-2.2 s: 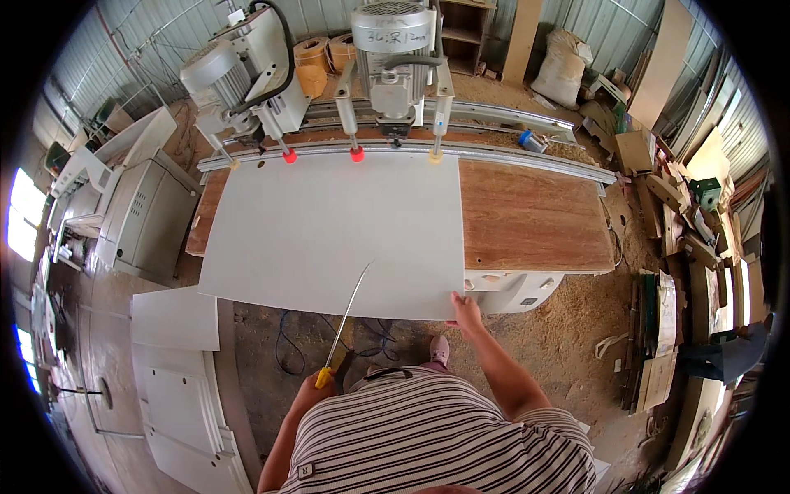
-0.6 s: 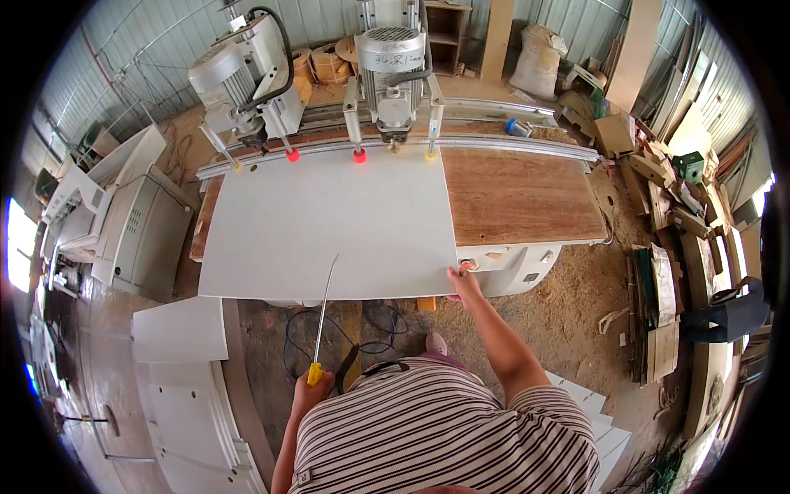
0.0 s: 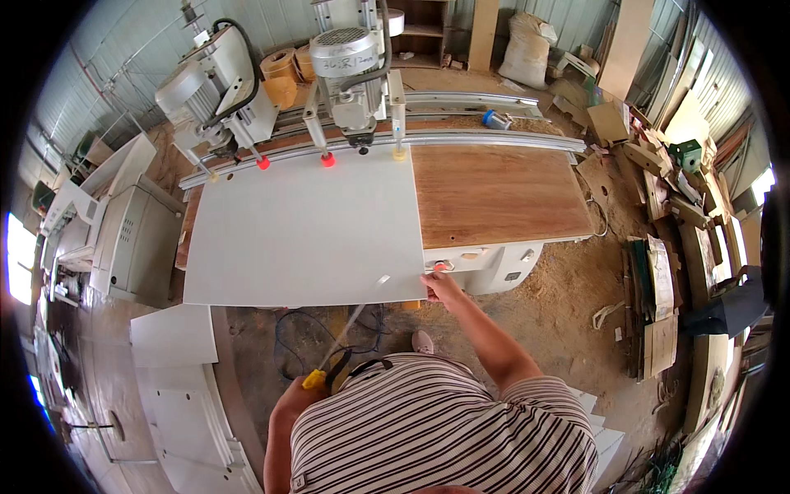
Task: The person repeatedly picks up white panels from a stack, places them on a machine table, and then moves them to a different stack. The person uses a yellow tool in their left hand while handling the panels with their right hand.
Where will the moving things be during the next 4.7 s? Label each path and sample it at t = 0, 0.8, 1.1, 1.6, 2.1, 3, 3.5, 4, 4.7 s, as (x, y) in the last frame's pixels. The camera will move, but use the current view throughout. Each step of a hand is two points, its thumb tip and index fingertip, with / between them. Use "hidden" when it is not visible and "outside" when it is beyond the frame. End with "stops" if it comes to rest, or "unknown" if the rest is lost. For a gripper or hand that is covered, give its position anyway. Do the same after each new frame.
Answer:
white panel with drilled holes: (306, 230) (294, 238) (278, 275) (253, 316) (218, 332) (181, 377) (162, 349) (156, 344) (160, 341)
yellow air blow gun: (315, 377) (323, 338) (303, 370) (254, 396) (231, 406) (220, 451) (208, 416) (206, 396) (217, 432)
left hand: (323, 385)/(322, 389) (335, 334)/(335, 334) (311, 358)/(313, 361) (261, 392)/(266, 395) (235, 402)/(240, 406) (220, 443)/(225, 446) (207, 408)/(211, 410) (206, 390)/(210, 395) (221, 426)/(225, 429)
right hand: (422, 275)/(421, 282) (410, 279)/(411, 279) (391, 328)/(394, 330) (353, 252)/(372, 251) (293, 258)/(302, 263) (196, 313)/(209, 308) (199, 284)/(206, 279) (192, 289)/(197, 285) (219, 316)/(226, 317)

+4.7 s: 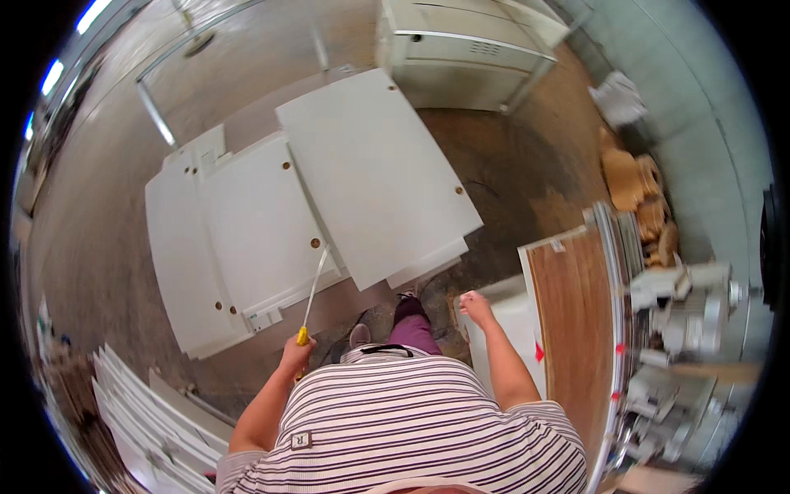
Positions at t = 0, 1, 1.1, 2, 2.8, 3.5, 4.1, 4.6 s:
yellow air blow gun: (302, 335) (448, 445) (450, 462) outside outside outside outside outside
left hand: (317, 344)/(315, 347) (439, 452)/(441, 447) (444, 467)/(446, 462) outside outside outside outside outside
right hand: (459, 299)/(458, 303) (426, 456)/(424, 455) (424, 460)/(423, 459) outside outside outside outside outside

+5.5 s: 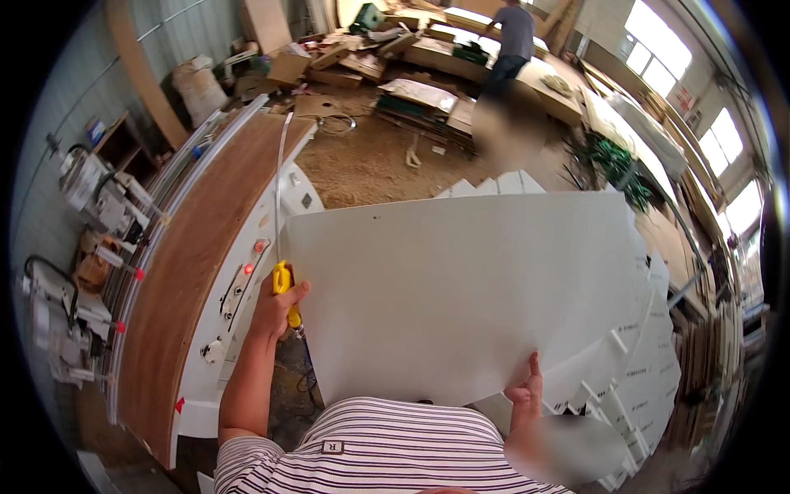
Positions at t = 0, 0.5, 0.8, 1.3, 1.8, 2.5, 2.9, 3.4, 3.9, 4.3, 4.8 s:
white panel with printed film backing: (463, 290) (285, 257) (219, 275) (220, 260) (218, 211) (225, 216) (223, 216) (220, 223) (225, 217) (237, 214) (242, 216)
yellow air blow gun: (283, 277) (179, 405) (171, 424) (218, 397) (209, 346) (240, 364) (232, 358) (233, 345) (236, 380) (228, 380) (221, 375)
left hand: (305, 286)/(301, 274) (193, 392)/(178, 383) (179, 410)/(172, 406) (226, 389)/(221, 387) (216, 346)/(202, 344) (239, 355)/(237, 363) (231, 351)/(231, 359) (237, 341)/(237, 349) (240, 368)/(246, 371) (229, 367)/(234, 369) (222, 361)/(231, 364)
right hand: (533, 351)/(522, 345) (397, 256)/(388, 262) (326, 257)/(329, 265) (307, 253)/(306, 259) (277, 238)/(277, 245) (269, 213)/(270, 223) (264, 203)/(266, 215) (261, 218)/(261, 224) (277, 201)/(279, 209) (300, 169)/(301, 175) (307, 165)/(308, 172)

